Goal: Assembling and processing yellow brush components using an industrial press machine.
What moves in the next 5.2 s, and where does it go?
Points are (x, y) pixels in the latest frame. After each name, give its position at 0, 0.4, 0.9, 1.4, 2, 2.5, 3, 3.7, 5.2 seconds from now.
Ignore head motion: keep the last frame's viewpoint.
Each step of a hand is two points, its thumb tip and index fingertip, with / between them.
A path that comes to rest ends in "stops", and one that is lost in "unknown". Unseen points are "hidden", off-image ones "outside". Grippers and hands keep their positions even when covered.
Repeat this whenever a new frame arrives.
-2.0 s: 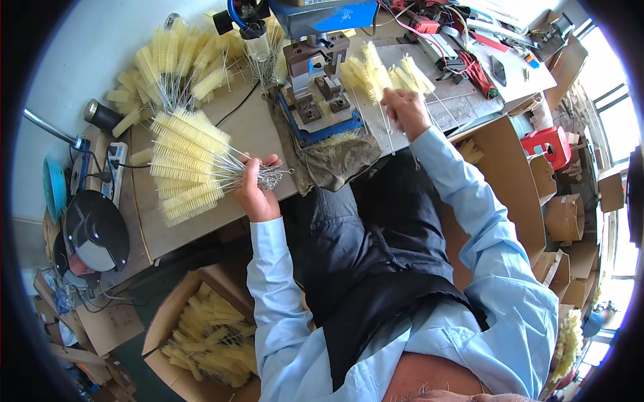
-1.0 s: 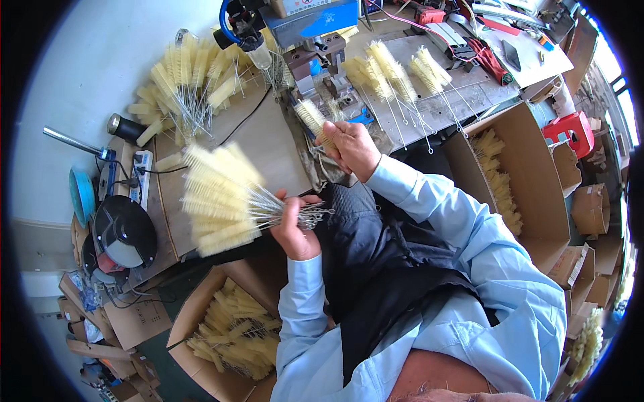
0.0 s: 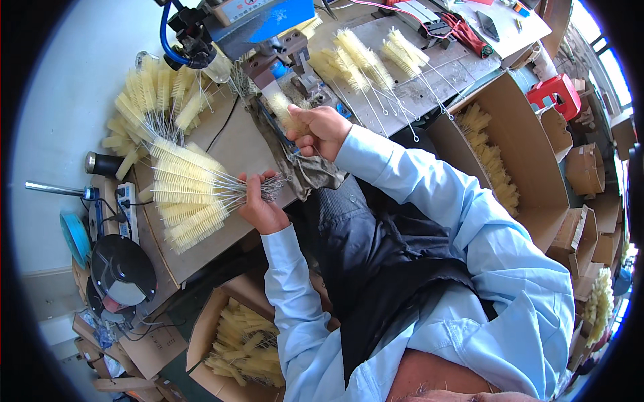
fanned bunch of yellow brushes: (199, 193) (198, 191) (196, 189) (196, 188) (195, 188) (192, 193) (194, 184) (190, 184) (197, 184)
yellow wire-handled brush: (292, 123) (283, 127) (313, 117) (320, 104) (319, 102) (349, 89) hidden hidden hidden
small bunch of yellow brushes: (406, 54) (406, 54) (406, 54) (406, 54) (406, 54) (406, 54) (408, 67) (404, 56) (401, 55)
right hand: (290, 106)/(290, 125) (281, 94)/(271, 127) (311, 114)/(310, 135) (320, 96)/(318, 117) (317, 91)/(317, 109) (344, 73)/(342, 92) (417, 86)/(431, 64) (413, 70)/(416, 61) (416, 57)/(416, 57)

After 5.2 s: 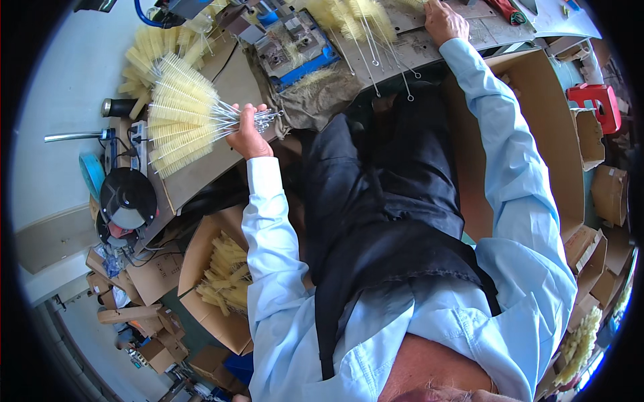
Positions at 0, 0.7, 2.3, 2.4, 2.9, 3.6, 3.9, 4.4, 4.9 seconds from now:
fanned bunch of yellow brushes: (191, 119) (192, 116) (212, 101) (214, 94) (200, 105) (194, 110) stops
yellow wire-handled brush: hidden hidden hidden (221, 69) (277, 32) (282, 63) (279, 59) stops
small bunch of yellow brushes: (415, 5) outside outside stops
left hand: (248, 106)/(236, 103) (248, 107)/(237, 104) (265, 104)/(252, 98) (271, 103)/(256, 95) (259, 112)/(252, 98) (249, 102)/(240, 96) stops
right hand: (431, 8)/(431, 9) (424, 7)/(431, 3) (251, 83)/(256, 73) (220, 86)/(231, 72) (277, 34)/(276, 48) (280, 55)/(280, 69) (273, 51)/(274, 63) (271, 45)/(272, 61) (271, 44)/(271, 59)

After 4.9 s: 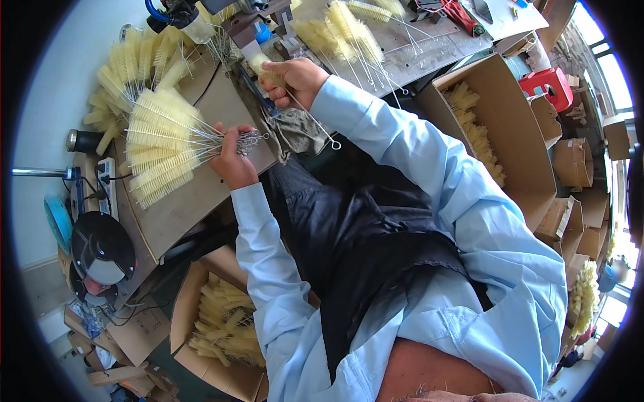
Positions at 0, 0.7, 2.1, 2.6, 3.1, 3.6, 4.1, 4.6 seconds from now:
fanned bunch of yellow brushes: (173, 144) (171, 149) (170, 148) (171, 149) (168, 150) (171, 143) (204, 125) (220, 129)
yellow wire-handled brush: (272, 78) (267, 89) (307, 68) (304, 68) (312, 65) (349, 25) hidden hidden
left hand: (233, 129)/(220, 124) (229, 131)/(220, 126) (226, 132)/(218, 127) (225, 130)/(219, 125) (224, 130)/(219, 124) (211, 132)/(220, 122) (271, 137)/(265, 127) (296, 148)/(279, 136)
right hand: (263, 64)/(262, 80) (266, 63)/(257, 93) (310, 62)/(305, 77) (306, 60)/(302, 72) (319, 59)/(312, 77) (349, 19)/(357, 19) (228, 134)/(251, 116) (243, 104)/(253, 98)

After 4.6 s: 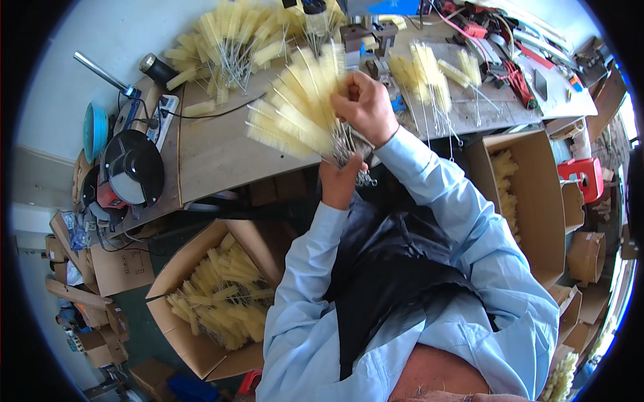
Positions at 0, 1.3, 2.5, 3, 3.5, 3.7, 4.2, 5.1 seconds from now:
fanned bunch of yellow brushes: (300, 113) (250, 103) (247, 100) (248, 98) (249, 98) (247, 99) (247, 98) (255, 99)
yellow wire-handled brush: (337, 92) (363, 92) (364, 93) (391, 88) (390, 88) (390, 87) (404, 82) (427, 75)
left hand: (359, 154)/(347, 140) (307, 121)/(294, 113) (305, 119)/(291, 113) (305, 118)/(289, 113) (305, 117)/(291, 112) (305, 117)/(289, 111) (305, 117)/(290, 112) (300, 118)/(301, 114)
right hand: (335, 98)/(344, 97) (363, 84)/(354, 101) (363, 98)/(355, 117) (393, 92)/(380, 108) (390, 85)/(380, 100) (393, 89)/(383, 102) unknown

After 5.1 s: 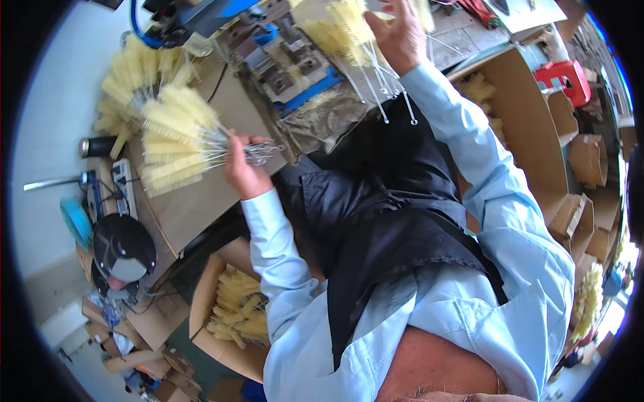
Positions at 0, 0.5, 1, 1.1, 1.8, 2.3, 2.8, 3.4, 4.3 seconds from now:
fanned bunch of yellow brushes: (184, 139) (223, 124) (228, 129) (233, 127) (194, 139) (194, 138) (191, 139) (191, 137) (207, 132)
yellow wire-handled brush: hidden (247, 102) (244, 74) (259, 50) (290, 83) (283, 85) (311, 69) (312, 62) hidden
left hand: (235, 135)/(237, 127) (302, 143)/(290, 130) (306, 146)/(289, 132) (303, 147)/(288, 135) (252, 135)/(244, 128) (252, 137)/(241, 129) (249, 138)/(240, 129) (249, 137)/(241, 129) (278, 142)/(267, 131)
right hand: (372, 10)/(380, 5) (246, 129)/(265, 114) (241, 96)/(250, 90) (247, 73)/(250, 76) (284, 67)/(282, 89) (274, 65)/(267, 93) (314, 69)/(308, 93) (313, 55)/(304, 75) (263, 98)/(271, 85)

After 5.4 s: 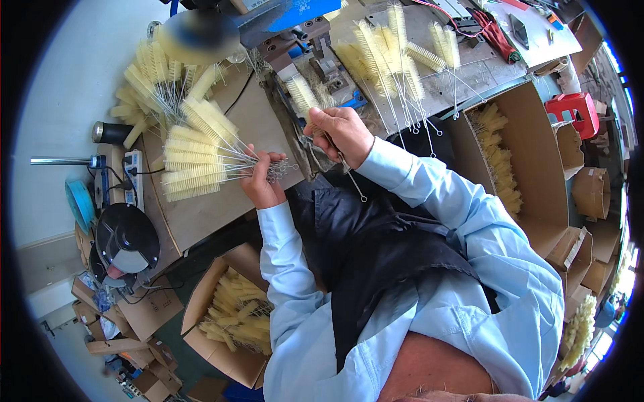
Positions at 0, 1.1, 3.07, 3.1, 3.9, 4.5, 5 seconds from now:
small bunch of yellow brushes: (439, 50) (439, 50) (454, 74) (451, 75) (398, 36) (384, 15) (383, 23)
pile of yellow brushes: (381, 60) (381, 60) (381, 60) (381, 60) (372, 52) (353, 21) (363, 31)
left hand: (263, 156)/(252, 145) (262, 155)/(251, 144) (259, 155)/(250, 144) (259, 155)/(250, 144) (259, 156)/(249, 145) (260, 154)/(251, 143) (279, 160)/(271, 150)
right hand: (314, 108)/(311, 133) (298, 89)/(291, 113) (445, 81)/(468, 70) (444, 86)/(467, 73) (381, 64)/(411, 43) (380, 59)/(383, 28) (327, 131)/(325, 117)

